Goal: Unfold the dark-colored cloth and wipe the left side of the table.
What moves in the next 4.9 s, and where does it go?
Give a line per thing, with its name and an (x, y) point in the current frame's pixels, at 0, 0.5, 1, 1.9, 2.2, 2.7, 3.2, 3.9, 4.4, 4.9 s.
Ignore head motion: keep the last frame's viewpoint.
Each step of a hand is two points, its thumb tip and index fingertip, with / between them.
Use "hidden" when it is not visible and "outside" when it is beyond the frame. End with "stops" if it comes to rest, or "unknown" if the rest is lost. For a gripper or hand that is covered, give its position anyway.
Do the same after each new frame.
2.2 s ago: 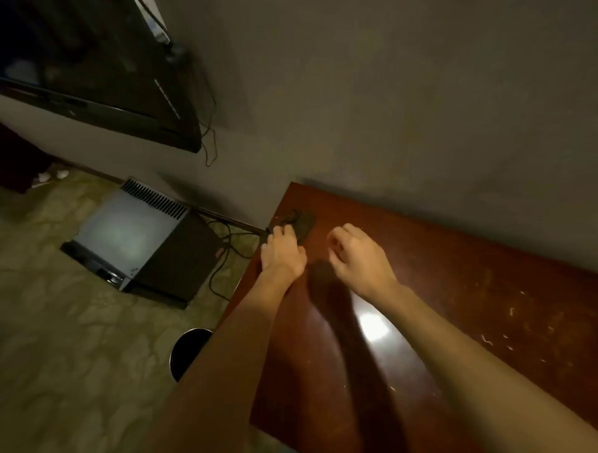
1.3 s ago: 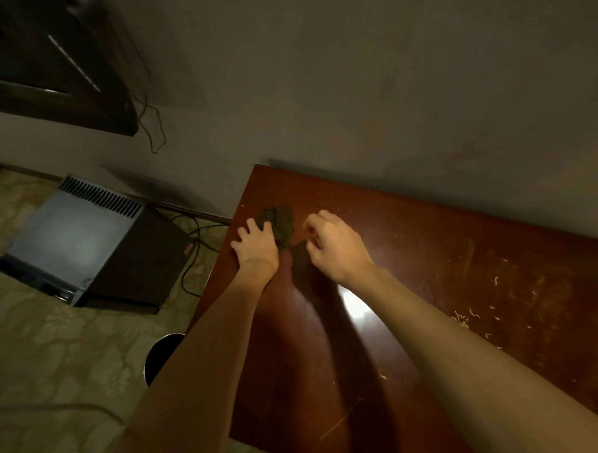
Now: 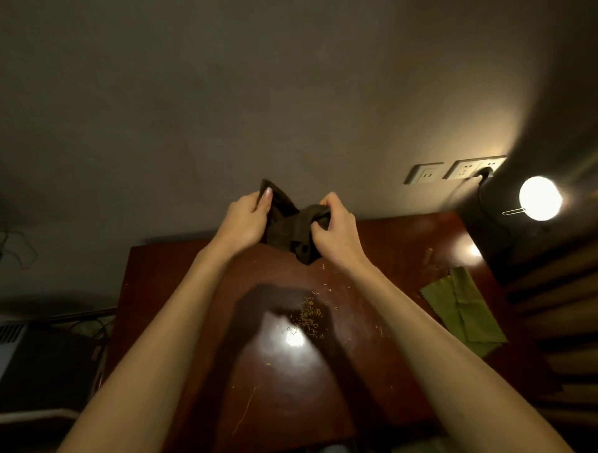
dark olive cloth: (291, 227) (284, 236) (289, 227) (202, 326) (178, 343) (195, 311) (171, 297) (162, 288) (169, 301) (176, 279)
left hand: (270, 189)/(269, 218) (268, 182)/(284, 206) (280, 172)/(283, 199) (137, 294)/(146, 316) (131, 310)/(144, 328) (152, 344)/(131, 333) (152, 351)/(131, 341) (155, 353)/(139, 339) (155, 341)/(140, 324) (157, 342)/(138, 327)
right hand: (317, 224)/(322, 219) (328, 264)/(315, 258) (301, 228)/(301, 233) (224, 316)/(238, 303) (203, 321)/(216, 319) (162, 330)/(165, 310) (135, 329)/(131, 312) (134, 306)/(130, 289) (142, 319)/(135, 302) (155, 284)/(160, 266)

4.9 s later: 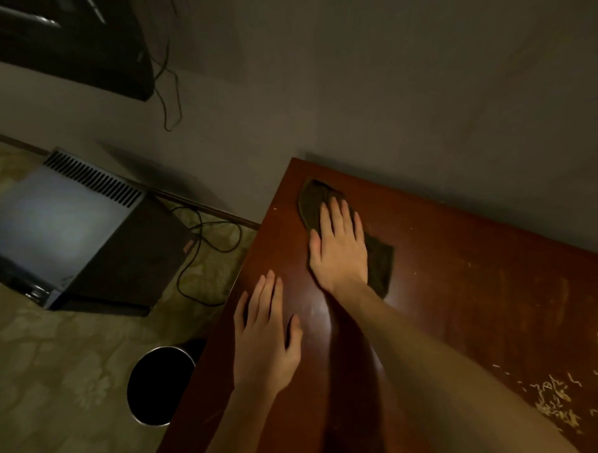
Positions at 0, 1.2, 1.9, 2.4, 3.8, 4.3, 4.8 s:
dark olive cloth: (344, 235) (334, 212) (358, 292) (327, 231) (411, 261) (420, 261) (413, 220)
left hand: (292, 316)/(274, 280) (293, 318)/(275, 281) (288, 314)/(274, 281) (279, 304)/(270, 278) (297, 290)/(280, 269) (297, 296)/(282, 271) (297, 286)/(282, 262)
right hand: (316, 230)/(327, 205) (297, 216)/(296, 191) (320, 310)/(306, 277) (279, 233)/(281, 206) (378, 261)/(380, 232) (385, 266)/(389, 235) (388, 218)/(392, 194)

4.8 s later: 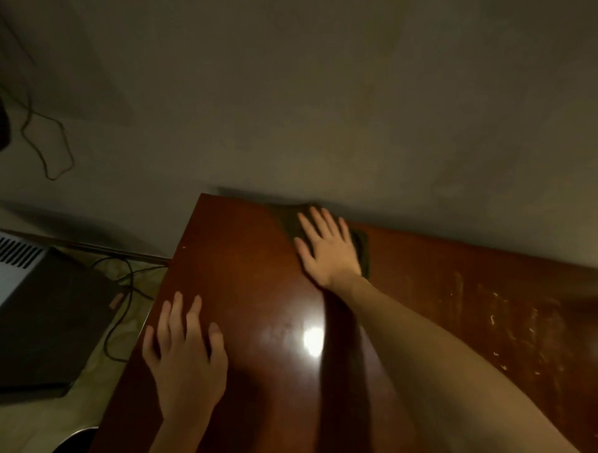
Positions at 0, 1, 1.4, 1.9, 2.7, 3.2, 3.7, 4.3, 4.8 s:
dark olive cloth: (324, 238) (441, 277) (412, 269) (425, 270) (444, 290) (525, 288) (509, 278) (428, 269) (449, 306)
left hand: (212, 326)/(195, 302) (249, 321)/(241, 291) (368, 302)/(360, 273) (368, 303)/(356, 275) (370, 299)/(354, 272) (372, 300)/(355, 272) (373, 299)/(355, 271) (369, 300)/(357, 271) (366, 301)/(356, 274)
right hand: (300, 241)/(303, 216) (406, 263)/(414, 240) (381, 272)/(383, 243) (380, 270)/(375, 242) (425, 314)/(404, 289) (505, 307)/(488, 278) (492, 288)/(479, 260) (407, 284)/(395, 253) (406, 319)/(394, 286)

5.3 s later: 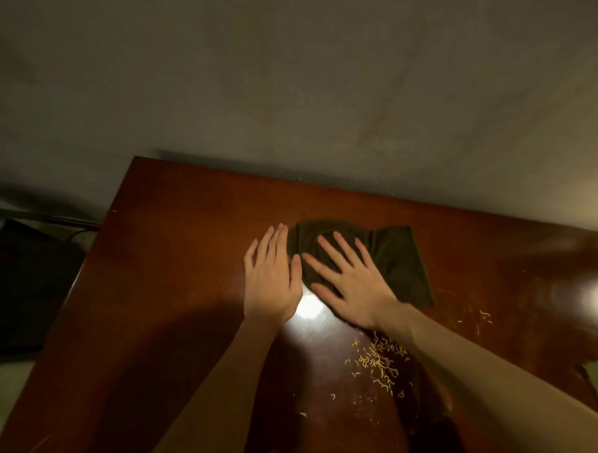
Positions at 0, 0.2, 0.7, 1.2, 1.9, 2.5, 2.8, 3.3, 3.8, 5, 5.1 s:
dark olive cloth: (360, 265) (356, 261) (323, 291) (281, 245) (241, 255) (196, 233) (189, 296) (124, 280) (115, 333) (98, 422) (99, 427)
left hand: (294, 253)/(283, 228) (293, 253)/(284, 229) (260, 268)/(247, 240) (157, 306)/(136, 281) (150, 305)/(136, 279) (143, 306)/(122, 280) (121, 313)/(115, 291) (64, 402)/(53, 375) outside outside/(24, 444) outside/(18, 449)
right hand: (314, 283)/(307, 251) (311, 278)/(302, 247) (271, 325)/(263, 288) (237, 266)/(232, 234) (198, 282)/(191, 250) (143, 252)/(145, 220) (150, 344)/(136, 307) (92, 331)/(68, 303) (84, 394)/(59, 361) outside outside

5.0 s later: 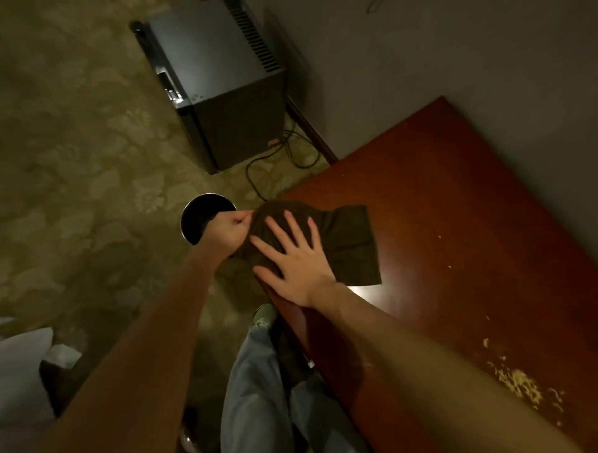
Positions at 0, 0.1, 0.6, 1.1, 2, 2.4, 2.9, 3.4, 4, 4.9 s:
dark olive cloth: (310, 243) (309, 246) (347, 275) (382, 322) (427, 257) (427, 259) (419, 265) (417, 341) (453, 383) (427, 376)
left hand: (250, 218)/(259, 217) (248, 218)/(253, 216) (249, 229)/(255, 213) (313, 247)/(320, 218) (340, 239)/(349, 214) (342, 240)/(351, 216) (341, 239)/(350, 215) (344, 239)/(353, 215) (358, 248)/(363, 220) (411, 274)/(420, 250)
right hand: (261, 267)/(257, 237) (271, 276)/(264, 245) (302, 286)/(304, 251) (338, 326)/(347, 292) (396, 233)/(413, 215) (401, 237)/(422, 222) (394, 247)/(413, 229) (391, 335)/(406, 308) (428, 381)/(441, 351) (396, 352)/(425, 335)

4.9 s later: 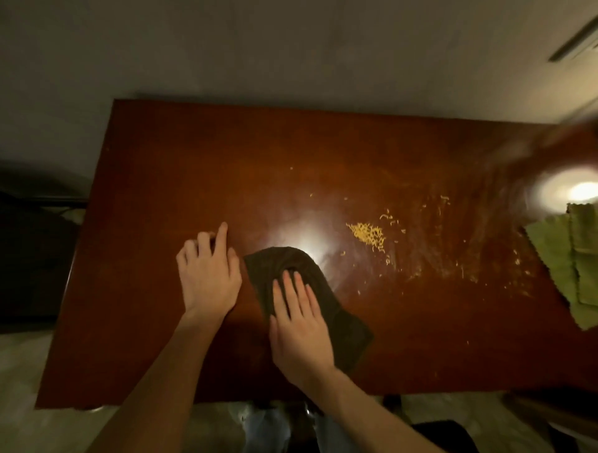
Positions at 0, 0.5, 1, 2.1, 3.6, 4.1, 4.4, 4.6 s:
dark olive cloth: (306, 304) (260, 217) (310, 198) (315, 149) (349, 149) (357, 155) (362, 159) (366, 162)
left hand: (228, 251)/(217, 228) (222, 250)/(208, 228) (220, 248)/(205, 225) (222, 242)/(205, 221) (260, 198)/(241, 186) stops
right hand: (272, 315)/(280, 280) (221, 220)/(226, 188) (283, 176)/(304, 160) (288, 151)/(287, 131) (325, 122)/(342, 105) unknown

